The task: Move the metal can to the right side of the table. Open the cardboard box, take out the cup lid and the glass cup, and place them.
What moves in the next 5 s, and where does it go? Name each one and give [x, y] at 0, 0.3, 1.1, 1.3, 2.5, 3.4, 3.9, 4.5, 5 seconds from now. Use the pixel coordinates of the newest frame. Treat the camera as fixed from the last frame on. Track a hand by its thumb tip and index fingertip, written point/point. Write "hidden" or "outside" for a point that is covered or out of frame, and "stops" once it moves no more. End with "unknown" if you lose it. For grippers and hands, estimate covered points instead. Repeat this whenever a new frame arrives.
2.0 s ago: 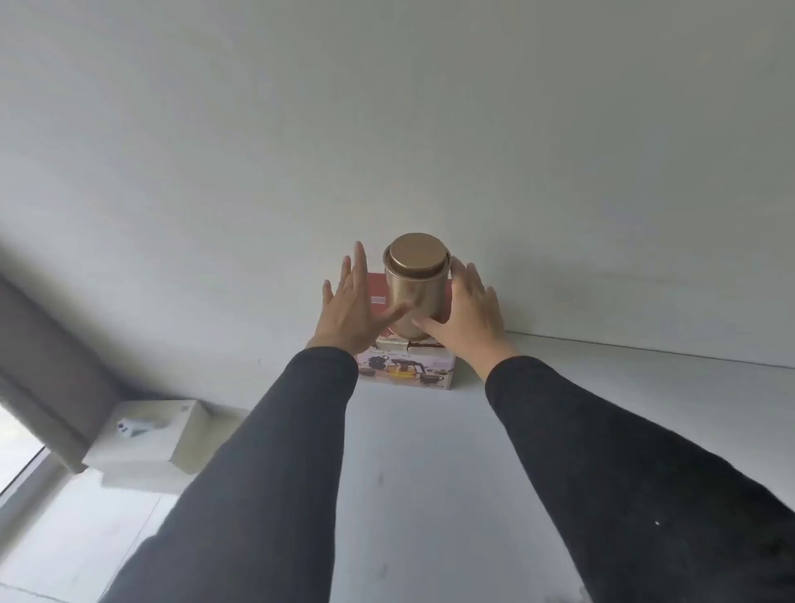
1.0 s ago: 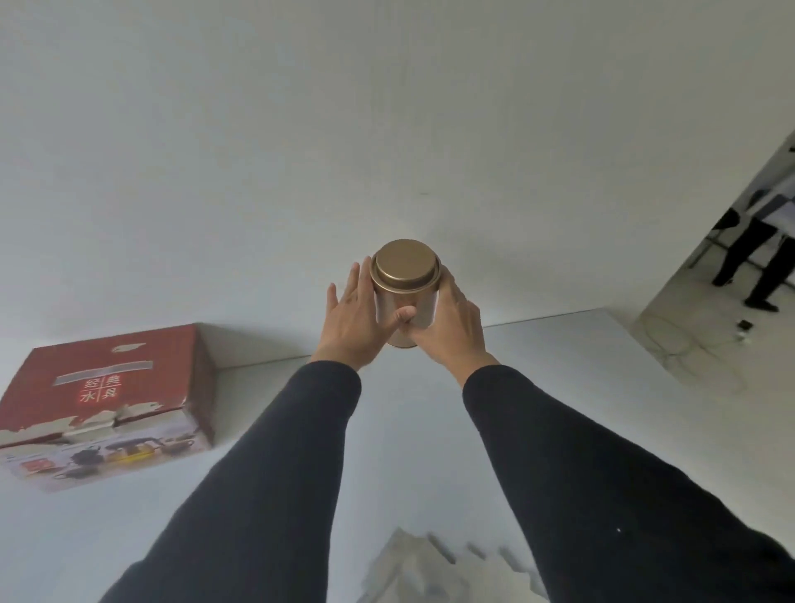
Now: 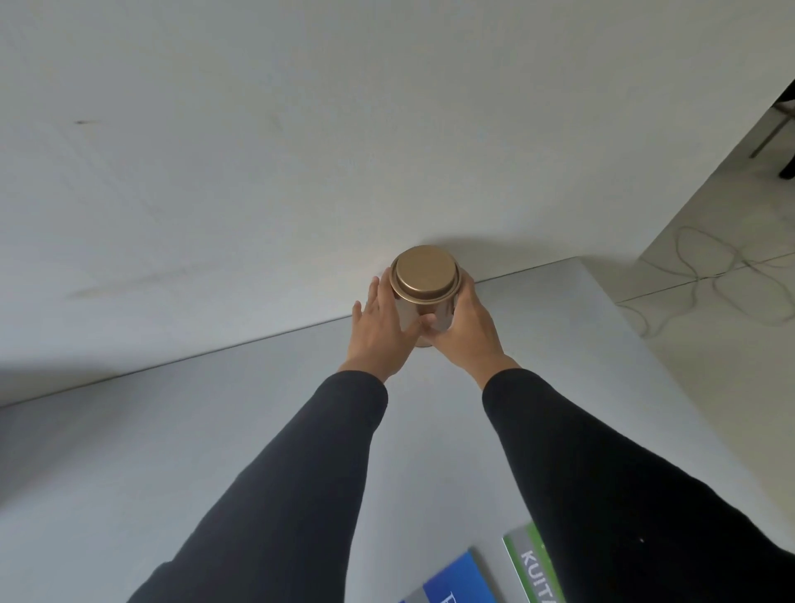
left hand: [430, 310]/[393, 264] [429, 312]/[389, 268] outside outside outside outside outside outside outside
right hand: [415, 320]/[449, 266] [415, 324]/[448, 271] [97, 449]/[194, 389] outside outside outside outside outside outside

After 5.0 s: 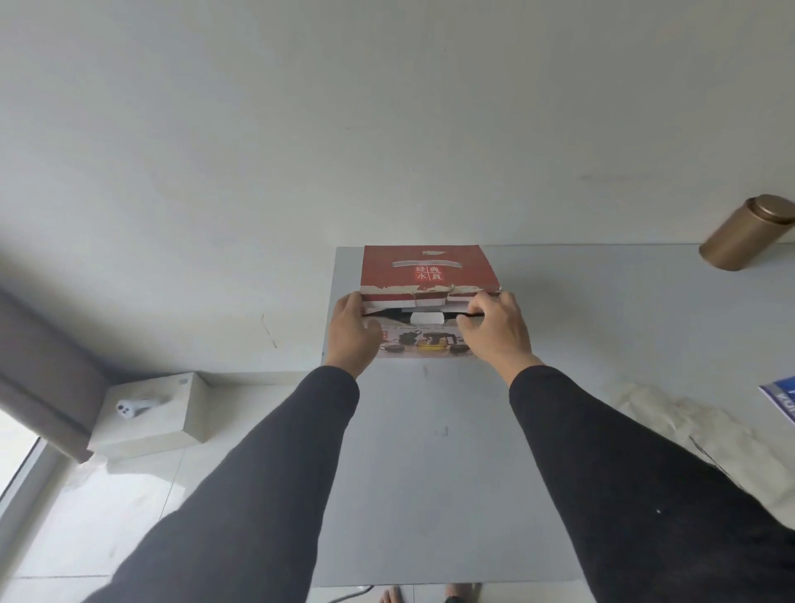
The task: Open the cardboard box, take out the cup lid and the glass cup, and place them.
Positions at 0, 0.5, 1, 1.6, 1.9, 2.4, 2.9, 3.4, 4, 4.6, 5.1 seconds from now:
round bamboo lid: hidden hidden hidden hidden hidden hidden [417, 318] [419, 319] [419, 318] [449, 248] [579, 243]
round bamboo lid: hidden hidden hidden [455, 282] [455, 282] [453, 278] [452, 278] [451, 278] [451, 277] [530, 231] [651, 240]
left hand: [369, 315]/[372, 304] [384, 250]/[379, 216] [388, 245]/[376, 229] [373, 292]/[363, 284] [401, 304]/[377, 281] [405, 318]/[410, 302] [418, 324]/[408, 315] [401, 314]/[401, 307] [407, 317]/[410, 316] [438, 226]/[431, 220] [565, 217]/[559, 213]
right hand: [464, 315]/[470, 315] [456, 252]/[461, 229] [408, 278]/[405, 277] [501, 252]/[508, 240] [489, 307]/[501, 310] [442, 305]/[448, 255] [439, 305]/[443, 255] [437, 305]/[442, 256] [437, 306]/[441, 255] [505, 264]/[528, 196] [626, 268]/[647, 211]

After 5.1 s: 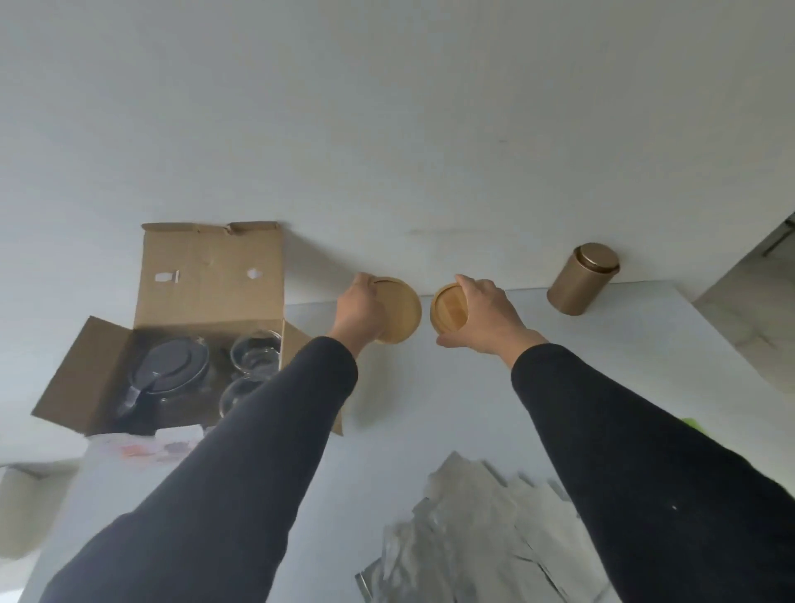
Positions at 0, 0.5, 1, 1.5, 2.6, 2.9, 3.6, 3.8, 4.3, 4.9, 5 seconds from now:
round bamboo lid: [391, 311] [437, 320] stops
round bamboo lid: [455, 310] [493, 309] stops
glass cup with black handle: [242, 398] [242, 398] [242, 398] [242, 398] [242, 398] [242, 398] [242, 398] [242, 398] [243, 393] [238, 381] [232, 366]
left hand: [368, 285]/[371, 277] [421, 304]/[420, 302] [462, 312]/[425, 296] [464, 327]/[436, 299] [442, 306]/[410, 264] [364, 304]/[332, 258] [186, 396]/[163, 349] [197, 406]/[174, 351] [198, 409]/[175, 357] [182, 397]/[171, 354] [182, 391]/[171, 352]
right hand: [434, 340]/[458, 273] [480, 328]/[492, 286] [481, 332]/[484, 291] [483, 329]/[480, 299] [472, 297]/[483, 260] [418, 302]/[429, 259] [209, 401]/[258, 369] [198, 418]/[255, 390] [216, 419]/[267, 376] [204, 402]/[259, 366] [198, 391]/[256, 346]

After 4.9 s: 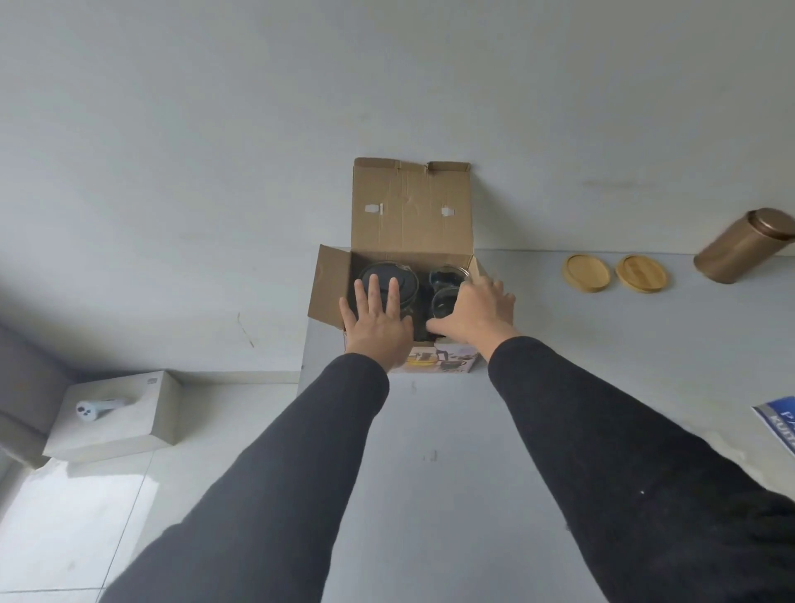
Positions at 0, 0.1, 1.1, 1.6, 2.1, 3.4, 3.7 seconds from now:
glass cup with black handle: [448, 305] [453, 290] [676, 302] [677, 312] [668, 309] [675, 307] [675, 307]
left hand: [408, 312]/[392, 276] [409, 307]/[392, 274] [598, 335]/[567, 302] [622, 357]/[577, 314] [615, 359]/[574, 314] [419, 285]/[386, 257] [419, 285]/[385, 257]
right hand: [426, 318]/[462, 294] [431, 307]/[468, 275] [644, 310]/[691, 289] [659, 321]/[688, 304] [658, 319]/[680, 294] [443, 298]/[461, 265] [435, 301]/[460, 263]

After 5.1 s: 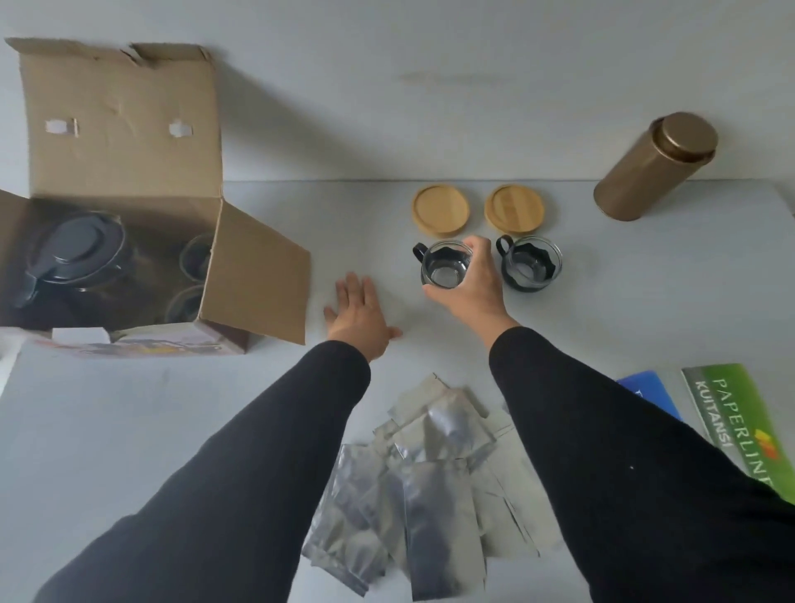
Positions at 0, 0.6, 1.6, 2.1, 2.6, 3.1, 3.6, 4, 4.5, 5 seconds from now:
glass cup with black handle: [197, 259] [197, 259] [197, 259] [194, 268] [196, 261] [190, 199] [472, 310] [535, 331] [532, 320] [531, 324]
left hand: [394, 326]/[361, 276] [394, 328]/[364, 271] [101, 243]/[74, 196] [95, 248]/[73, 202] [94, 245]/[72, 201] [96, 225]/[86, 189] [357, 295]/[352, 252] [420, 351]/[393, 310] [426, 352]/[396, 306] [411, 304]/[400, 278]
right hand: [424, 286]/[459, 245] [425, 279]/[462, 231] [151, 261]/[187, 233] [184, 270]/[222, 240] [180, 266]/[223, 231] [158, 229]/[220, 176] [429, 318]/[493, 288] [498, 348]/[550, 314] [506, 337]/[543, 299] [513, 294]/[551, 251]

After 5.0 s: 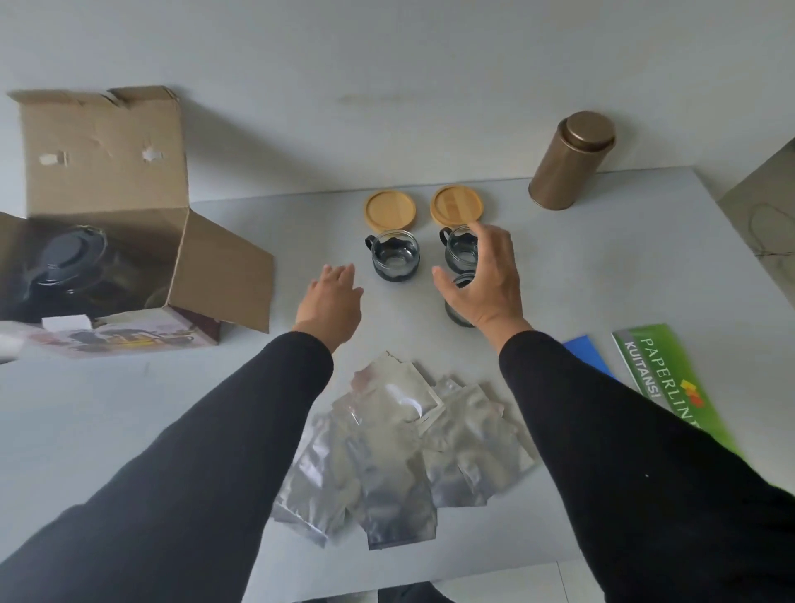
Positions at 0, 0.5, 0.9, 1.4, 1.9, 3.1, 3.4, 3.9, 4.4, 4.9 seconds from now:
glass cup with black handle: [174, 302] [174, 302] [176, 301] [176, 298] [157, 217] [397, 303] [397, 303] [415, 303] stops
left hand: [355, 286]/[347, 266] [88, 232]/[84, 200] [83, 256]/[78, 220] [83, 257]/[75, 221] [63, 205]/[76, 190] [337, 343]/[317, 296] [333, 343]/[316, 295] [240, 259]/[247, 226] outside/[10, 240] outside/[13, 247]
right hand: [436, 267]/[468, 229] [116, 256]/[134, 234] [135, 298]/[150, 295] [138, 307]/[157, 298] [73, 232]/[134, 179] [363, 321]/[411, 284] [365, 320]/[411, 273] [292, 235]/[320, 223] [4, 283]/[44, 302] outside/[46, 306]

